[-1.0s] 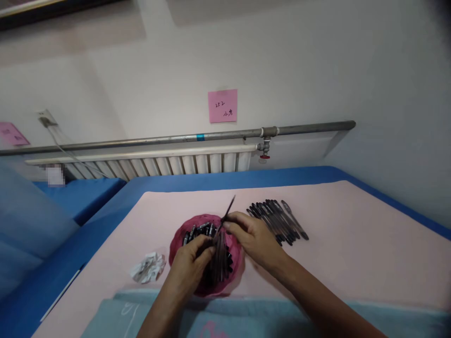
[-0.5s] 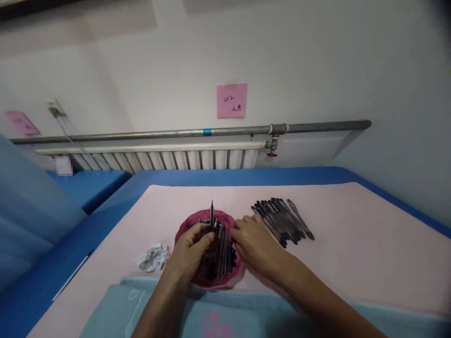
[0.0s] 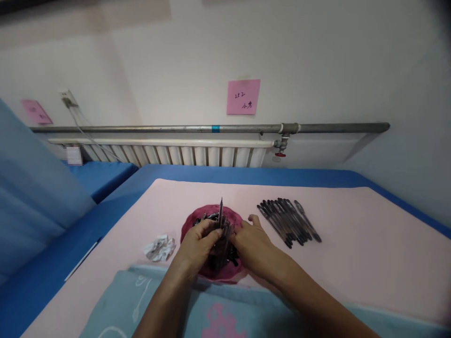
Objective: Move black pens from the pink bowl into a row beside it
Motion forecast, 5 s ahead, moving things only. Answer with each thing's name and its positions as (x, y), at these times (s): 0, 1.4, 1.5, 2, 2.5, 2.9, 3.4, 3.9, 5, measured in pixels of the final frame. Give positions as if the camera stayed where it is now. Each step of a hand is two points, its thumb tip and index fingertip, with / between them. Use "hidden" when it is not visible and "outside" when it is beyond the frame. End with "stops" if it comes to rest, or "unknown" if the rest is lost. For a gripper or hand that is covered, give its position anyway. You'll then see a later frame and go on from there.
black pen: (220, 222) (231, 228) (222, 220) (197, 214) (199, 216) (201, 216) (200, 215) (201, 216) (227, 219)
left hand: (224, 229)/(226, 226) (231, 238)/(234, 235) (227, 233)/(228, 228) (208, 216)/(203, 214) (209, 217)/(204, 216) (212, 217)/(207, 215) (211, 216)/(205, 216) (212, 218)/(206, 218) (229, 235)/(228, 232)
right hand: (241, 244)/(227, 242) (248, 201)/(244, 197) (247, 202)/(244, 199) (228, 228)/(227, 225) (224, 231)/(223, 229) (226, 232)/(219, 227) (222, 238)/(221, 235) (223, 238)/(220, 240) (228, 225)/(224, 225)

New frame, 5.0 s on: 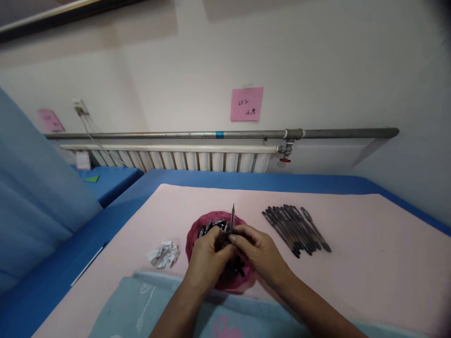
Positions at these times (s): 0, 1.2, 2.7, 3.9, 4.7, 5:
black pen: (232, 226) (253, 220) (249, 223) (247, 221) (248, 220) (222, 241)
left hand: (234, 243)/(233, 240) (204, 235)/(212, 232) (201, 233)/(205, 231) (196, 244)/(199, 245) (201, 233)/(204, 229) (200, 227)/(201, 222)
right hand: (234, 233)/(229, 233) (252, 218)/(250, 224) (251, 219)/(244, 222) (248, 220)/(241, 220) (248, 221)/(241, 222) (229, 245)/(220, 246)

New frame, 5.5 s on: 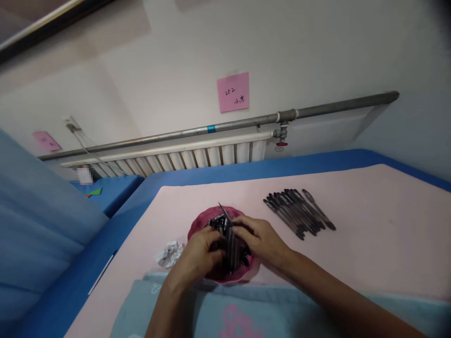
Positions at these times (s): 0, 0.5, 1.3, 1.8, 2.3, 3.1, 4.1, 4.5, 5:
black pen: (230, 223) (231, 220) (221, 238) (226, 237) (228, 237) (231, 223) (231, 232) (228, 236) (226, 238)
left hand: (219, 252)/(227, 247) (224, 250)/(229, 245) (206, 220)/(205, 216) (216, 223)/(214, 223) (222, 228)/(221, 225) (203, 237)/(208, 239) (206, 225)/(207, 225) (204, 221)/(202, 213) (205, 226)/(208, 220)
right hand: (234, 228)/(228, 229) (234, 228)/(227, 227) (228, 244)/(223, 249) (227, 241)/(223, 245) (228, 240)/(225, 244) (232, 227)/(229, 230) (230, 235)/(225, 235) (230, 239)/(223, 240) (231, 243)/(224, 243)

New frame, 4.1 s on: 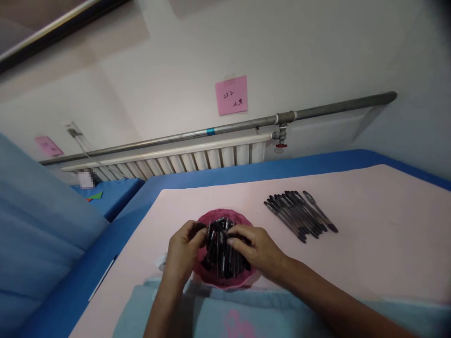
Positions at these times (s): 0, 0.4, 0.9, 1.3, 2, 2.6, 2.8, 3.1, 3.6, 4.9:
black pen: (231, 236) (229, 241) (227, 242) (223, 245) (224, 243) (225, 240) (226, 239) (227, 238) (227, 236) (228, 234)
left hand: (206, 229)/(207, 229) (204, 225)/(202, 218) (205, 231)/(208, 224) (204, 234)/(204, 224) (203, 234)/(203, 222) (207, 227)/(202, 219) (209, 227)/(202, 219) (209, 225)/(203, 218) (209, 224)/(209, 220) (210, 222)/(212, 218)
right hand: (230, 239)/(226, 240) (231, 244)/(224, 244) (232, 247)/(225, 247) (229, 249)/(225, 247) (229, 246)/(223, 247) (230, 243)/(225, 241) (231, 242)/(225, 240) (231, 242)/(226, 240) (230, 240)/(225, 238) (230, 236)/(225, 240)

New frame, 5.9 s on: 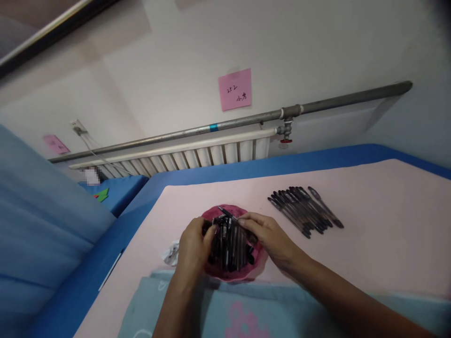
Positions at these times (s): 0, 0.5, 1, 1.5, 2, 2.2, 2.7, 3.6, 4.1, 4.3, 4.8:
black pen: (237, 223) (235, 222) (228, 232) (232, 229) (285, 211) (282, 211) (283, 212) (287, 217) stops
left hand: (216, 227)/(216, 228) (212, 227)/(211, 222) (197, 216)/(194, 211) (219, 221)/(216, 221) (215, 220)/(216, 219) (211, 224)/(212, 223) (214, 242)/(216, 242) (219, 244)/(216, 243) (214, 230)/(215, 230) (219, 240)/(219, 237) (220, 248)/(220, 247)
right hand: (238, 220)/(234, 225) (238, 222)/(232, 228) (232, 233)/(229, 239) (234, 234)/(226, 227) (295, 205)/(291, 206) (293, 206)/(290, 206) (264, 212)/(259, 213) (254, 223)/(249, 225) (250, 228)/(246, 233) stops

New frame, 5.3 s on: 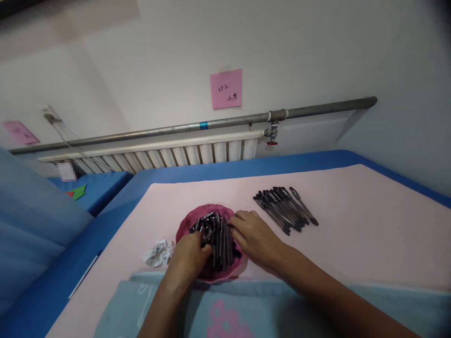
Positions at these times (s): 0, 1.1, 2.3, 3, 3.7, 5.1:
black pen: (206, 239) (213, 225) (223, 226) (201, 218) (197, 216) (194, 218)
left hand: (204, 243)/(204, 244) (214, 225)/(216, 227) (218, 231)/(221, 229) (202, 216)/(202, 213) (201, 217)/(200, 212) (199, 216)/(195, 215)
right hand: (234, 226)/(231, 232) (247, 197)/(248, 202) (250, 195)/(253, 198) (239, 238)/(237, 246) (226, 229)/(220, 228) (219, 231)/(215, 224)

